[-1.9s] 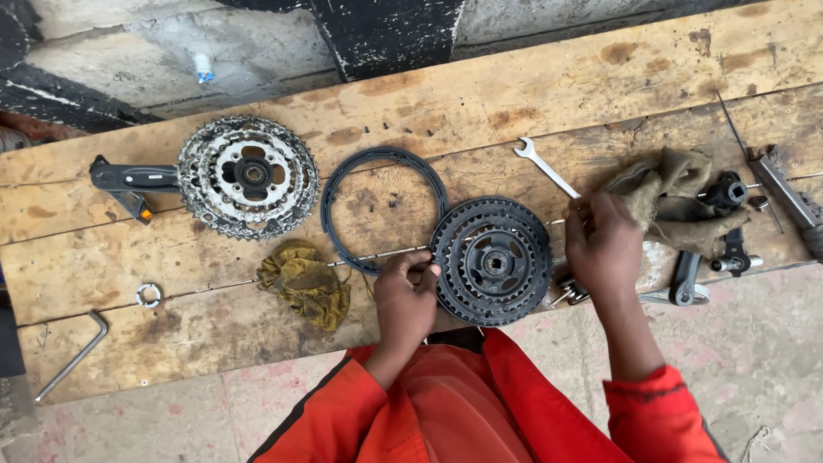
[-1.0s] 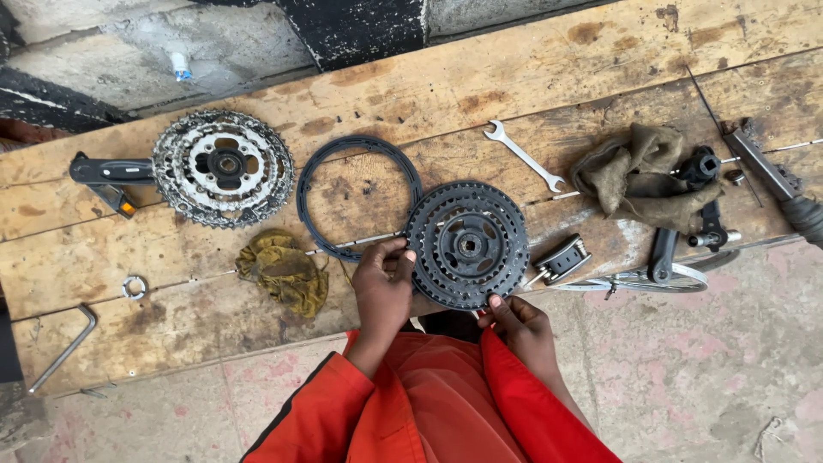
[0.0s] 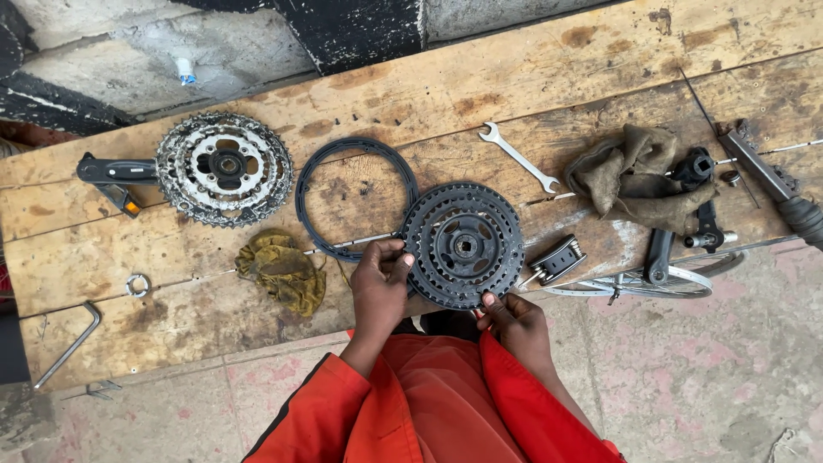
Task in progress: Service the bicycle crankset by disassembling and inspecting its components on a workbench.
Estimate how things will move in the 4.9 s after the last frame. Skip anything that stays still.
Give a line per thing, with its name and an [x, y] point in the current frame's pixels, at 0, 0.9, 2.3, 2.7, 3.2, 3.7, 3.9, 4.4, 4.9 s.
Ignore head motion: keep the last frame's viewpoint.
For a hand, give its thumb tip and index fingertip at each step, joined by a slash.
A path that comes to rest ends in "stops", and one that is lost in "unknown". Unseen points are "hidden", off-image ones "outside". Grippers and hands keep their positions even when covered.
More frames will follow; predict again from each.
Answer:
black triple-chainring crankset: [463, 246] [471, 234] [461, 224] [461, 224] [461, 224] [461, 224] [461, 224] [461, 224] [470, 247]
left hand: [406, 257]/[401, 246] [407, 246]/[405, 240] [397, 207]/[399, 203] [401, 226]/[401, 219] [380, 222]/[386, 217] [380, 220]/[387, 214] [381, 220]/[388, 214] [410, 242]/[414, 235] [445, 271]/[422, 257]
right hand: [483, 298]/[480, 315] [520, 280]/[510, 305] [424, 114]/[420, 119] [426, 121]/[426, 119] [441, 121]/[437, 116] [440, 124]/[436, 118] [444, 122]/[443, 121] [479, 143]/[473, 147] [496, 252]/[494, 241]

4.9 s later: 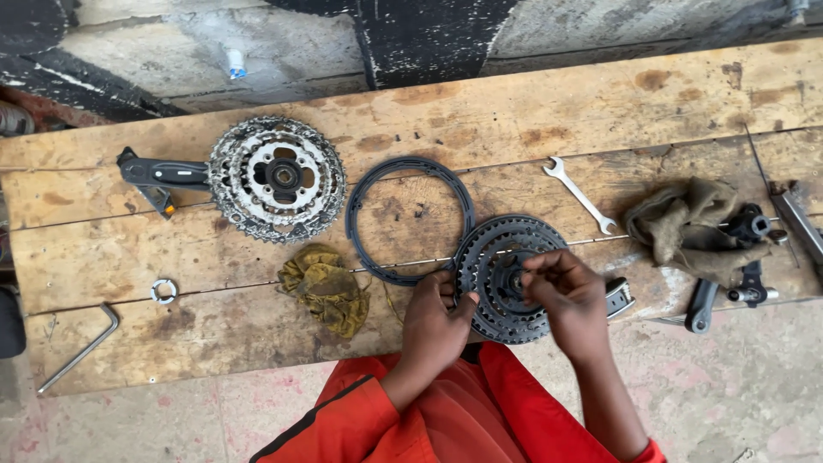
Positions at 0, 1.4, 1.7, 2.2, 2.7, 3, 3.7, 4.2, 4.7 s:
black triple-chainring crankset: [511, 278] [507, 273] [505, 274] [506, 276] [508, 276] [507, 275] [512, 275] [529, 289] [528, 292]
folding hex key multi-tool: [616, 298] [616, 298] [616, 298] [616, 298] [616, 298] [616, 298] [616, 298] [617, 305] [647, 313]
left hand: [473, 294]/[446, 275] [461, 276]/[454, 266] [464, 275]/[458, 264] [464, 278]/[462, 265] [466, 279]/[462, 265] [466, 278]/[462, 265] [465, 275]/[460, 263] [473, 280]/[464, 268] [478, 279]/[469, 268]
right hand: [528, 280]/[526, 268] [474, 270]/[476, 268] [466, 268]/[469, 269] [470, 275]/[475, 274] [469, 270]/[470, 275] [471, 271]/[470, 270] [624, 308]/[626, 298] [612, 286]/[650, 292] [648, 302]/[659, 300]

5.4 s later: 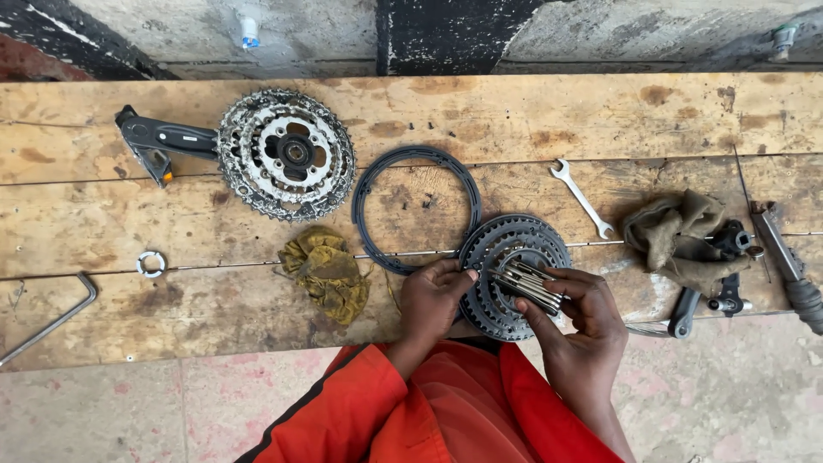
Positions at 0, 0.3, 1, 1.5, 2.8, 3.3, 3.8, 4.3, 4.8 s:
folding hex key multi-tool: [531, 287] [520, 284] [516, 285] [516, 283] [509, 293] [513, 281] [509, 281] [511, 281] [513, 289]
right hand: [520, 302]/[545, 288] [513, 302]/[533, 288] [511, 302]/[532, 290] [509, 297]/[530, 287] [508, 282]/[506, 268] [504, 295]/[521, 264] [510, 283]/[519, 264] [488, 275]/[517, 260] [504, 313]/[517, 273]

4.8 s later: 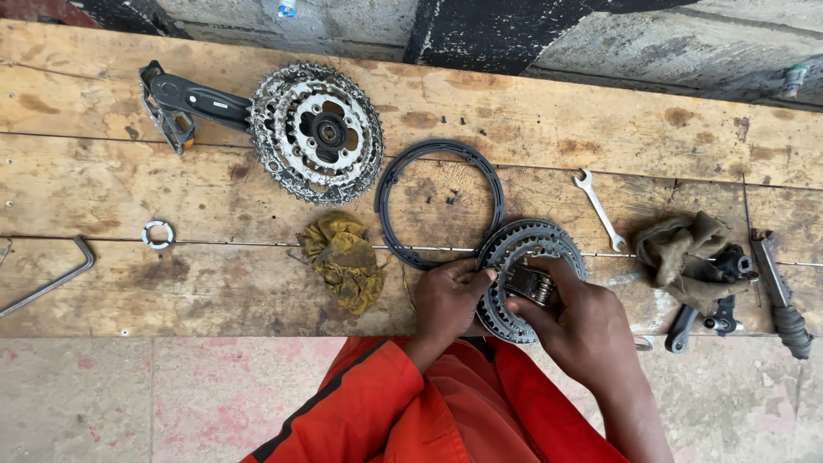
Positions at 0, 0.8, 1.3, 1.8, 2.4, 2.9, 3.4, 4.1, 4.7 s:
black triple-chainring crankset: [530, 280] [526, 277] [526, 277] [526, 277] [529, 279] [528, 281] [540, 278] [552, 266] [552, 266]
folding hex key multi-tool: [531, 283] [519, 280] [520, 285] [530, 277] [526, 291] [529, 282] [629, 295] [620, 315] [626, 310]
left hand: [486, 270]/[475, 261] [488, 272]/[473, 262] [488, 272]/[485, 268] [488, 273]/[490, 273] [492, 276]/[491, 266] [489, 275]/[483, 261] [497, 277]/[483, 272] [466, 184]/[468, 181] [471, 117]/[470, 102]
right hand: [514, 308]/[530, 269] [495, 294]/[513, 257] [512, 311]/[513, 263] [500, 268]/[560, 302] [509, 312]/[511, 269] [521, 269]/[523, 270] [648, 314]/[614, 293] [591, 326]/[603, 295] [635, 301]/[620, 270]

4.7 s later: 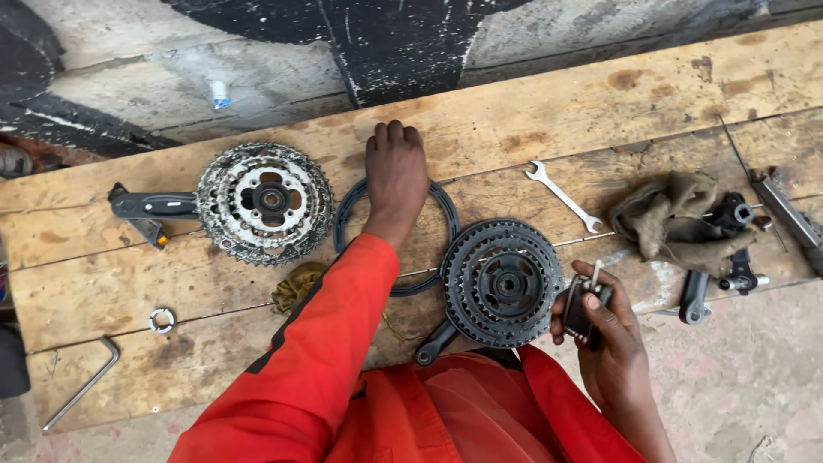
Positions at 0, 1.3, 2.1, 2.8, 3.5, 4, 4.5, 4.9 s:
black triple-chainring crankset: [503, 283] [503, 283] [486, 269] [489, 267] [534, 259] [538, 265] [542, 271] [535, 277]
folding hex key multi-tool: [586, 309] [598, 336] [552, 342] [550, 337] [631, 235] [621, 207] [634, 213] [585, 228]
left hand: [407, 152]/[404, 137] [552, 308]/[549, 291] [534, 249]/[535, 225] [536, 245]/[536, 215] [533, 205]/[509, 193] [527, 218]/[511, 205] [537, 229]/[521, 213] [518, 231]/[516, 214]
right hand: [589, 300]/[578, 268] [564, 324]/[569, 318] [535, 326]/[545, 318] [539, 320]/[548, 312] [606, 236]/[612, 226] [594, 214]/[595, 204] [600, 217]/[608, 207] [552, 238]/[558, 225]

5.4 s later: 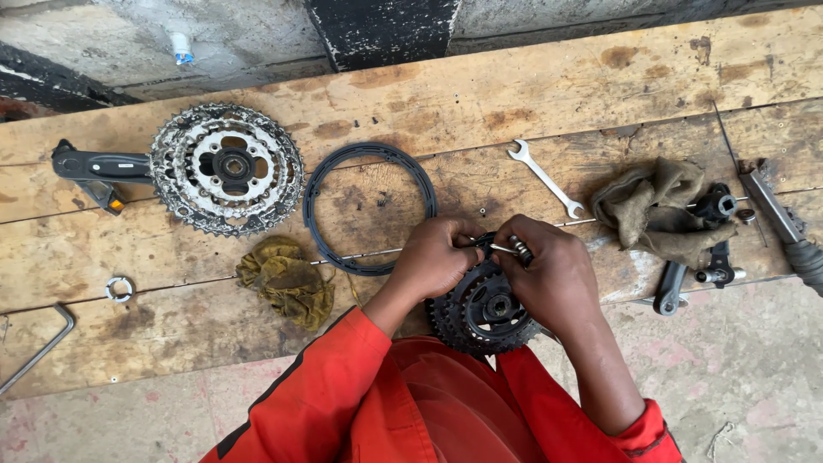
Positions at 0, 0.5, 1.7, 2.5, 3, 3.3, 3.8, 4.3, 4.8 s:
folding hex key multi-tool: [519, 250] [519, 242] [514, 248] [512, 247] [517, 238] [516, 242] [516, 245] [508, 234] [497, 234]
left hand: [477, 249]/[479, 230] [480, 256]/[481, 235] [475, 244]/[476, 224] [473, 247]/[474, 231] [480, 244]/[479, 228] [479, 242]/[479, 229] [478, 236]/[476, 224] [463, 225]/[466, 220] [464, 223]/[469, 217]
right hand: [498, 255]/[499, 244] [503, 254]/[494, 245] [496, 256]/[490, 239] [496, 254]/[487, 235] [496, 246]/[501, 225] [496, 247]/[498, 232] [492, 252]/[494, 234] [495, 241]/[488, 229] [488, 242]/[483, 229]

